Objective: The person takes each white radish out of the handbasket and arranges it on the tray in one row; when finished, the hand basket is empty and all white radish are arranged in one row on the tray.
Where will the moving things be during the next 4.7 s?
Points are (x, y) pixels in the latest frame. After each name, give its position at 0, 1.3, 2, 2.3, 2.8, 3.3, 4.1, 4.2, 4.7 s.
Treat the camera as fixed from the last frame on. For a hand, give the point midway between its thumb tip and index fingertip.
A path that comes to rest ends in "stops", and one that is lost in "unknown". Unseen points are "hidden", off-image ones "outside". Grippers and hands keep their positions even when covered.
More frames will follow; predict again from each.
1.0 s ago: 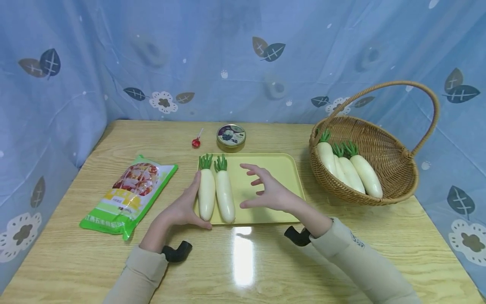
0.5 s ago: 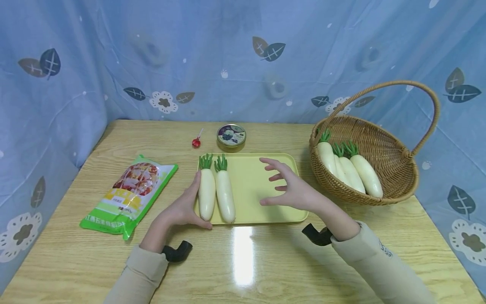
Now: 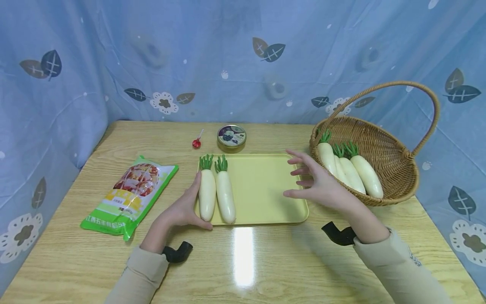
right hand: (287, 171) (335, 160) (359, 158) (364, 157) (366, 159) (364, 164) (364, 165) stops

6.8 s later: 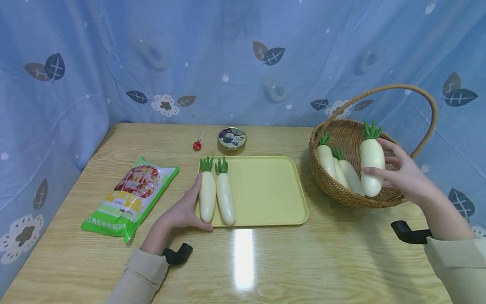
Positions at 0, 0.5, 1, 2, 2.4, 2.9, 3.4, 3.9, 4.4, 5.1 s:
white radish with green top: (372, 164) (366, 173) (348, 187) (301, 186) (287, 184) (276, 186) (262, 187) (252, 191) (246, 193) (241, 194)
right hand: (376, 152) (369, 162) (350, 178) (300, 178) (287, 177) (274, 179) (261, 180) (249, 185) (243, 187) (237, 186)

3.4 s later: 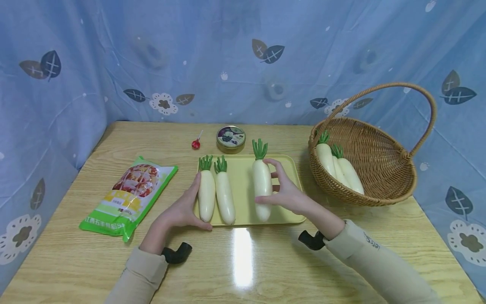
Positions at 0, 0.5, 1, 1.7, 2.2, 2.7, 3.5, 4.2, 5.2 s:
white radish with green top: (262, 186) (251, 190) (246, 192) (241, 193) stops
right hand: (260, 179) (249, 184) (243, 186) (237, 185) (233, 187) (234, 188) (239, 184) (258, 172) (287, 158)

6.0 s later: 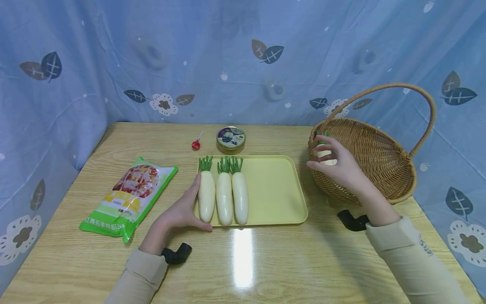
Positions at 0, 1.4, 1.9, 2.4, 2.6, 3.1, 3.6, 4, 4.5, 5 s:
white radish with green top: (325, 156) (324, 157) (321, 158) (323, 158) (327, 157) (333, 157) (340, 154) (343, 153) (346, 155) (344, 161)
right hand: (315, 148) (328, 151) (324, 155) (325, 156) (328, 152) (336, 148) (345, 141) (349, 139) (351, 140) (350, 145)

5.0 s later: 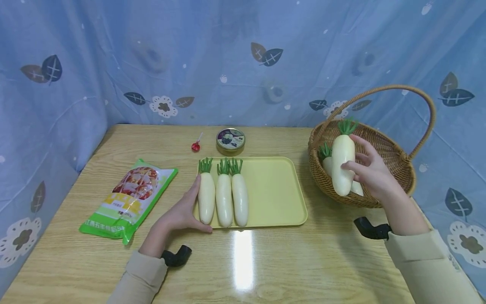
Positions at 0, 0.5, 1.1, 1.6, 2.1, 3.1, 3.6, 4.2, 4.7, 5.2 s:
white radish with green top: (343, 162) (336, 174) (324, 184) (309, 188) (293, 189) (266, 191) (259, 193) stops
right hand: (349, 146) (341, 161) (325, 171) (309, 176) (292, 180) (264, 182) (257, 185) stops

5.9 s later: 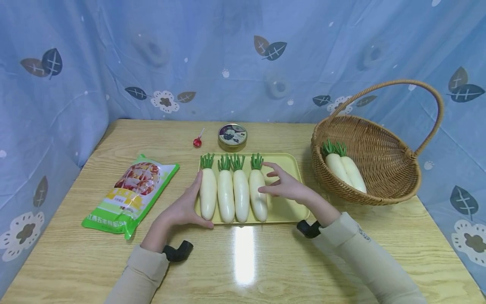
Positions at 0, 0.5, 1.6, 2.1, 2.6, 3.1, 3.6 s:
right hand: (263, 176) (273, 172) (310, 155) (325, 150) (337, 148) (344, 147) (350, 148)

